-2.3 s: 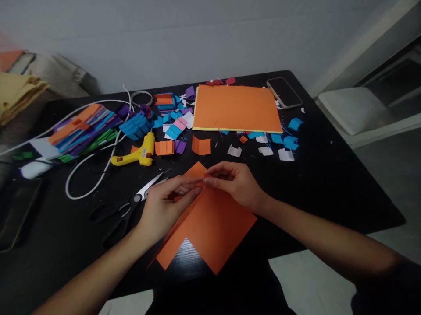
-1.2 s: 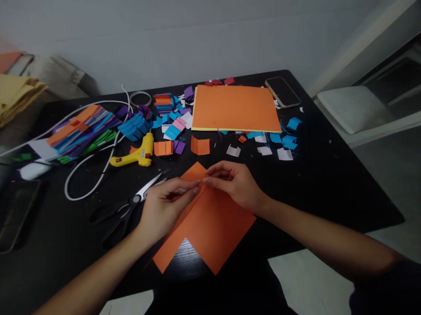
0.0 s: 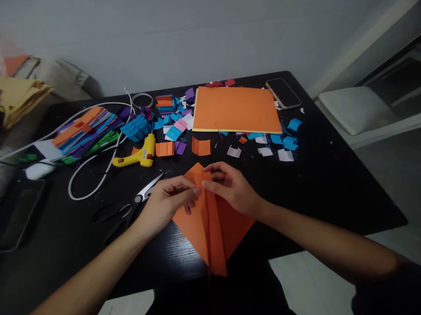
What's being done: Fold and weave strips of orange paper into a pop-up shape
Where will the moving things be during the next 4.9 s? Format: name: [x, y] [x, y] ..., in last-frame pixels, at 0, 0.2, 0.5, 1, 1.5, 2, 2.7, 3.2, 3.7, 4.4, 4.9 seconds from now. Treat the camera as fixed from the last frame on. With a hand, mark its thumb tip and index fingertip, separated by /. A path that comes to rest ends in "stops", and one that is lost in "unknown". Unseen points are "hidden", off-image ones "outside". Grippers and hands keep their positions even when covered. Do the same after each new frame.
long folded orange paper strip: [212, 219] [215, 213] [217, 211] [209, 195] [195, 188] [184, 178] [171, 173] [167, 173] [173, 219] [184, 225] [182, 229]
left hand: [202, 190]/[199, 196] [198, 185]/[198, 192] [199, 187]/[192, 196] [189, 176]/[182, 188] [188, 176]/[186, 191] [174, 169]/[174, 189] [191, 181]/[190, 191] [199, 186]/[197, 195] [188, 192]/[193, 184] [204, 191]/[199, 195] [205, 191]/[196, 199]
right hand: [200, 187]/[204, 177] [198, 191]/[205, 196] [197, 194]/[207, 199] [198, 200]/[203, 200] [198, 199]/[203, 201] [200, 197]/[203, 199] [201, 198]/[206, 195] [199, 195]/[203, 194] [209, 176]/[208, 168] [202, 188]/[207, 182] [202, 189]/[203, 185]

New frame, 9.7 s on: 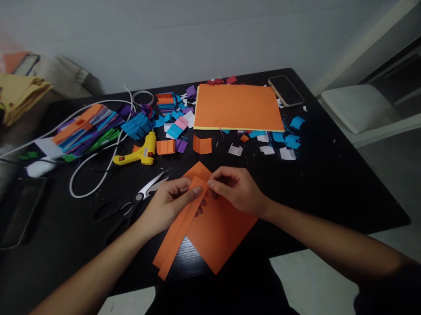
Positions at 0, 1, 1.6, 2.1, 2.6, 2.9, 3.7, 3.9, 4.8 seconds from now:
long folded orange paper strip: [182, 223] [184, 212] [186, 208] [186, 208] [194, 193] [199, 186] [194, 189] stops
right hand: [207, 184]/[210, 189] [208, 174]/[212, 179] [204, 186]/[205, 190] [205, 187]/[206, 192] [210, 172]/[214, 178] [218, 165]/[221, 156] [207, 192]/[202, 194] stops

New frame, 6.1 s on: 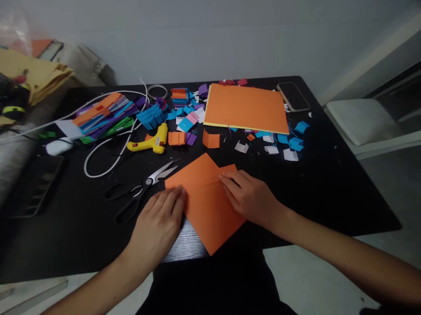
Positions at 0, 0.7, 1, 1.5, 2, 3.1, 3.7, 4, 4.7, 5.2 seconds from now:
left hand: [176, 205]/[186, 190] [173, 208]/[182, 192] [173, 211]/[185, 194] [174, 209]/[184, 193] [176, 205]/[192, 182] [163, 210]/[174, 188] [160, 211]/[172, 189] [146, 205]/[160, 206] [196, 157]/[202, 152] [198, 161]/[200, 165]
right hand: [228, 185]/[220, 177] [206, 202]/[204, 178] [205, 202]/[197, 184] [215, 200]/[214, 181] [225, 195]/[226, 177] [222, 187]/[223, 175] [238, 181]/[236, 172] [240, 177]/[237, 168] [234, 173]/[231, 169] [236, 171]/[232, 172]

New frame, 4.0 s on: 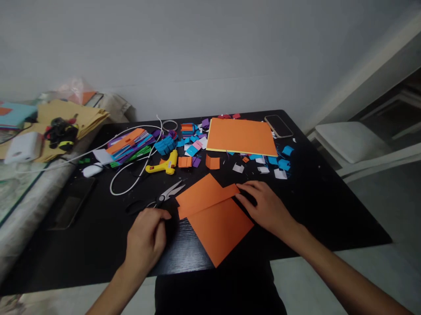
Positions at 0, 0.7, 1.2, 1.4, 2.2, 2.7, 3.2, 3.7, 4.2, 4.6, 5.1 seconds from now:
long folded orange paper strip: [209, 202] [209, 203] [208, 199] [211, 209] [201, 223] [203, 221] [201, 218] [198, 210] [199, 208] [202, 204] [204, 205]
left hand: [160, 218]/[171, 219] [201, 178]/[206, 173] [203, 181]/[205, 184] [206, 181]/[210, 188] [218, 195]/[215, 203] [221, 199]/[216, 202] [217, 198]/[214, 202] [217, 197]/[214, 202] [217, 193]/[215, 190] [216, 193]/[219, 183] [215, 194]/[223, 181]
right hand: [239, 195]/[236, 186] [234, 191]/[231, 187] [235, 189]/[231, 190] [234, 187]/[228, 191] [223, 203]/[218, 194] [217, 195]/[219, 190] [219, 194]/[221, 190] [220, 194]/[222, 194] [220, 187]/[221, 179] [222, 183]/[221, 178] [222, 181]/[224, 179]

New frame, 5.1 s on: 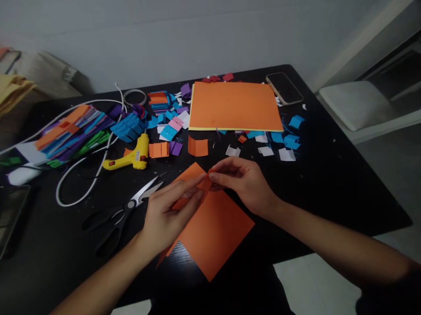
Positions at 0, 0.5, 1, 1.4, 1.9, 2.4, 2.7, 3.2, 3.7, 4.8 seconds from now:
long folded orange paper strip: [185, 214] [185, 215] [185, 214] [208, 235] [215, 231] [225, 230] [212, 198] [201, 204] [192, 212] [181, 225]
left hand: [201, 194]/[210, 176] [200, 194]/[212, 178] [199, 193]/[208, 175] [195, 187]/[203, 181] [197, 185]/[198, 185] [203, 188]/[201, 185] [185, 178]/[183, 176] [194, 196]/[192, 205] [197, 208]/[197, 215] [203, 191]/[205, 199]
right hand: [210, 178]/[212, 172] [210, 176]/[212, 172] [209, 175]/[210, 177] [206, 180]/[209, 183] [199, 197]/[202, 196] [198, 200]/[204, 205] [202, 196]/[209, 197] [203, 210]/[208, 205] [209, 203]/[210, 195] [205, 185]/[209, 180]

